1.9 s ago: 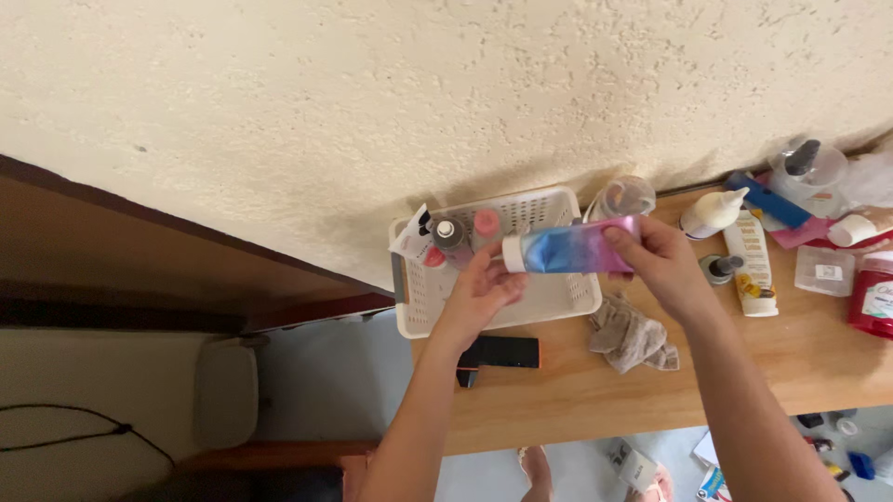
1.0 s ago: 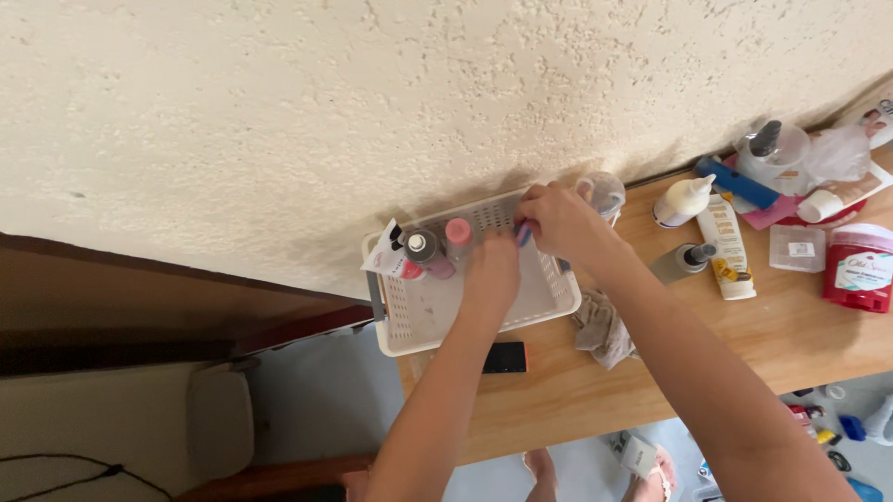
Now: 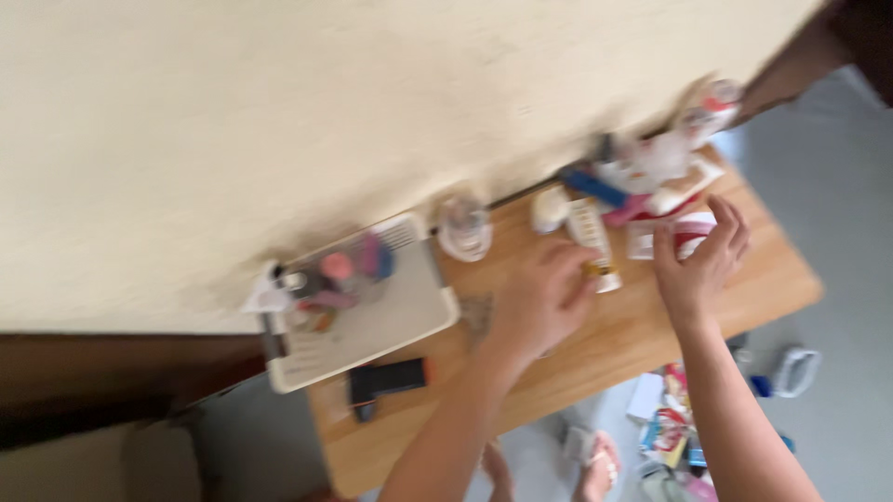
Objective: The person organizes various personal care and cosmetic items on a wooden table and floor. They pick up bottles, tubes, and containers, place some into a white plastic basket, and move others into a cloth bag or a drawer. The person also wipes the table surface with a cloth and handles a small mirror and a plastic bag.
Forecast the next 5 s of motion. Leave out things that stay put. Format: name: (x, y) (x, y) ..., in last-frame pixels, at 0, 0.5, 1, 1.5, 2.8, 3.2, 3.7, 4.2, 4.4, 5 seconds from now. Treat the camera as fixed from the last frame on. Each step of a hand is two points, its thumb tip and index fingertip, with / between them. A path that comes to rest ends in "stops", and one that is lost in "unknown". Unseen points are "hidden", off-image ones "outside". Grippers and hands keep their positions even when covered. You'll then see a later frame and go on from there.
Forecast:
red deodorant stick: (694, 234) (694, 259) (344, 327) (331, 324) (339, 310) stops
white and yellow tube: (593, 243) (593, 243) (593, 243) (593, 243) (599, 278) (365, 282) (406, 243) (406, 262) stops
white and tan tube: (684, 185) (684, 185) (684, 185) (684, 185) (727, 161) (445, 261) (413, 223) (408, 233) stops
blue spray bottle: (594, 187) (594, 187) (594, 187) (594, 187) (594, 187) (594, 187) (594, 187) (594, 187) (605, 178) (623, 203)
left hand: (590, 287)/(585, 261) (698, 257)/(680, 206) (368, 314)/(338, 298) (354, 325)/(340, 307) (574, 265)/(584, 252) (391, 282)/(359, 267) (409, 257)/(396, 232) (447, 268)/(417, 251) (591, 276)/(586, 256) (639, 197)/(578, 178)
right hand: (658, 227)/(706, 206) (668, 292)/(688, 249) (425, 347)/(414, 309) (375, 345)/(362, 310) (754, 145)/(776, 132) (465, 252)/(458, 235) (427, 217)/(414, 211) (612, 208)/(627, 191) (630, 198)/(642, 178) (650, 227)/(651, 197)

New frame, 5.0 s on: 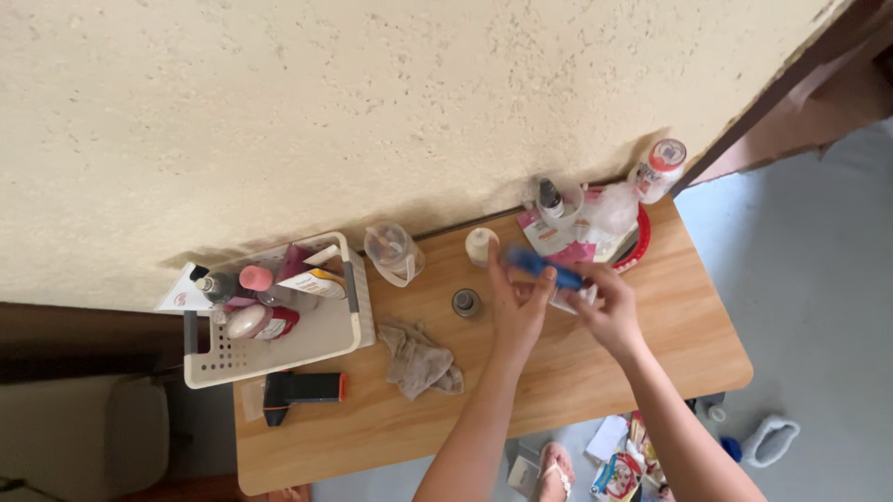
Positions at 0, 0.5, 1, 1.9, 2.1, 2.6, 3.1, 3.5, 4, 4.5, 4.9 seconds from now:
blue spray bottle: (546, 269) (396, 308) (362, 327) (209, 371) (240, 362) (216, 370) stops
small bottle with black cap: (550, 199) (558, 210) (561, 198) (258, 355) (261, 375) (244, 377) (257, 373) stops
grey translucent spray bottle: (466, 303) (466, 303) (466, 303) (466, 303) (466, 303) (466, 303) (466, 303) (466, 303) (459, 335) (365, 422) (330, 431)
white pump bottle: (481, 245) (481, 245) (481, 245) (481, 245) (481, 245) (481, 245) (481, 245) (481, 245) (497, 262) (343, 341) (387, 325)
left hand: (546, 269)/(498, 241) (406, 308)/(360, 302) (373, 326)/(332, 318) (235, 373)/(216, 357) (247, 367)/(241, 342) (237, 370)/(220, 352) (445, 356)/(429, 336) (509, 291)/(480, 251) (484, 339)/(463, 315) (398, 419)/(368, 396) (362, 431)/(337, 405)
right hand: (566, 296)/(572, 268) (537, 204)/(544, 201) (550, 205)/(568, 186) (272, 350)/(266, 334) (275, 370)/(269, 356) (265, 380)/(257, 359) (544, 298)/(560, 282) (549, 268)/(552, 231) (491, 284)/(501, 241) (339, 370)/(337, 309) (391, 345)/(393, 305)

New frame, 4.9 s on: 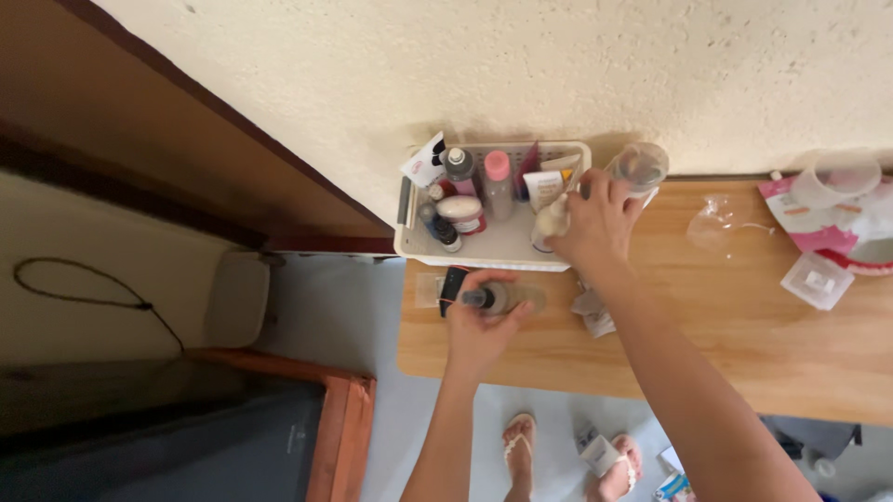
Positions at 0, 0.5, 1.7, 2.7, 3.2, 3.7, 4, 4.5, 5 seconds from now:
grey translucent spray bottle: (500, 298) (631, 304) outside outside outside outside outside hidden hidden
left hand: (529, 307)/(508, 278) (665, 329)/(649, 292) outside outside outside outside outside outside outside
right hand: (549, 245)/(564, 205) (701, 322)/(691, 304) outside outside outside outside outside outside outside

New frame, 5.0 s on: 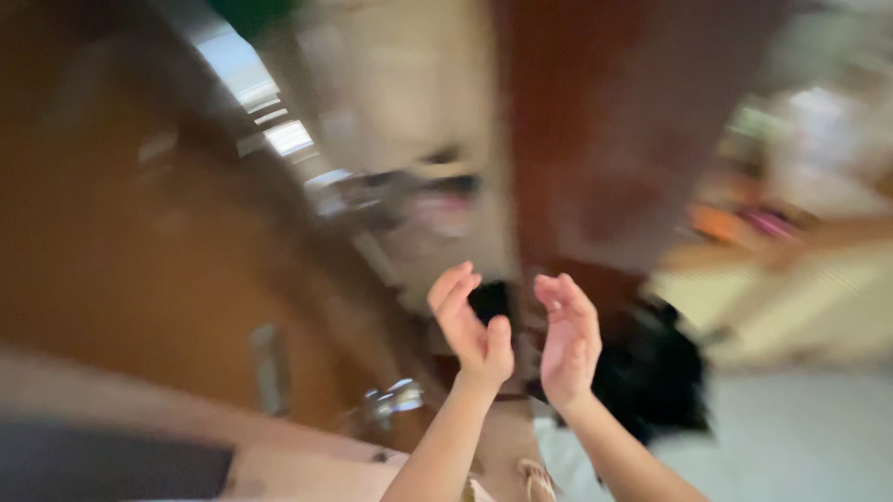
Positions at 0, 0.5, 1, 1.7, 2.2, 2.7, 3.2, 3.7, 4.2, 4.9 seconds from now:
left hand: (501, 321)/(466, 282) outside/(813, 435) unknown
right hand: (578, 341)/(568, 281) outside unknown

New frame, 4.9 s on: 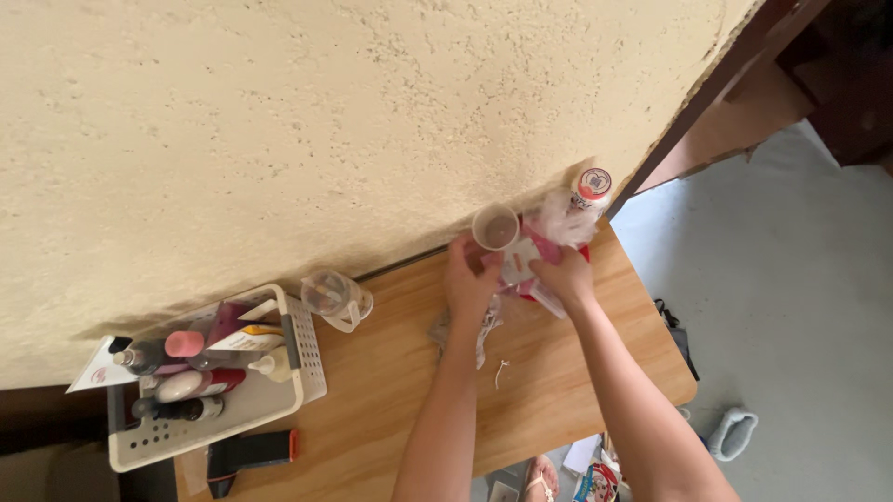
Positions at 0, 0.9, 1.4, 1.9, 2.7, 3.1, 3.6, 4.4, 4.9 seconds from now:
small clear plastic box: (548, 300) (518, 352) (323, 445) (251, 455) (566, 355) (601, 306) (585, 305) (449, 404) (435, 436)
pink and white spout pouch: (522, 259) (425, 340) (179, 463) (110, 366) (116, 392) stops
clear plastic cup: (495, 229) (466, 267) (466, 267) (466, 267) (466, 267) (489, 231) (454, 261) (96, 370) (148, 348)
round red-framed mirror: (561, 258) (561, 258) (561, 258) (561, 258) (561, 258) (561, 258) (537, 244) (380, 336) (378, 360)
crumpled plastic bag: (564, 220) (564, 220) (564, 220) (564, 220) (564, 220) (600, 253) (583, 251) (414, 373) (394, 415)
left hand: (502, 255)/(473, 236) (416, 326)/(415, 314) (207, 439)/(177, 398) (135, 360)/(114, 351) (438, 351)/(424, 325) (515, 244)/(494, 236) (481, 272)/(422, 252) (133, 370)/(60, 356) (182, 354)/(143, 319)
right hand: (534, 263)/(550, 249) (481, 323)/(469, 312) (267, 431)/(291, 423) (202, 425)/(216, 391) (562, 303)/(599, 286) (601, 257)/(598, 255) (577, 256)/(586, 225) (444, 352)/(444, 334) (438, 380)/(440, 365)

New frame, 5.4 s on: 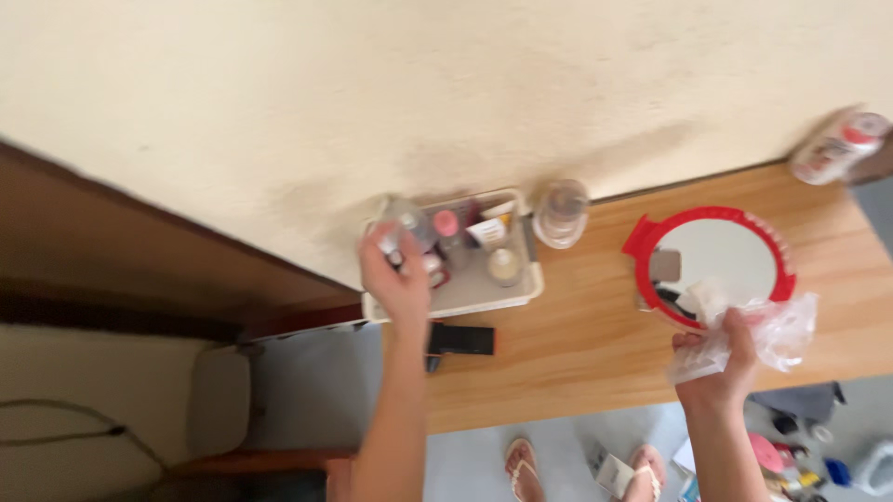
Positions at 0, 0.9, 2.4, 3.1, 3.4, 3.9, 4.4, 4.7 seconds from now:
grey wiping cloth: (650, 252) (604, 237) (748, 245) (748, 245) (748, 245) (720, 263) (698, 189) (797, 231)
small clear plastic box: (696, 361) (748, 330) (628, 305) (570, 314) (634, 325) (819, 320) (809, 206) outside
round red-framed mirror: (712, 268) (688, 263) (472, 145) (496, 172) (470, 181) stops
crumpled plastic bag: (754, 323) (763, 265) (628, 237) (582, 247) (677, 267) (868, 271) (831, 153) outside
white powder bottle with pink cap: (839, 146) (839, 146) (839, 146) (839, 146) (839, 146) (839, 146) outside outside
left hand: (406, 233)/(391, 225) (601, 257)/(588, 236) (427, 173)/(429, 148) (473, 168)/(479, 149) (582, 203)/(594, 183) (706, 258)/(729, 226) (701, 205)/(686, 175) (769, 227)/(783, 203)
right hand: (734, 313)/(728, 303) (737, 278)/(736, 264) (614, 250)/(609, 249) (566, 256)/(562, 261) (656, 279)/(661, 268) (826, 284)/(821, 269) (821, 156)/(846, 134) outside

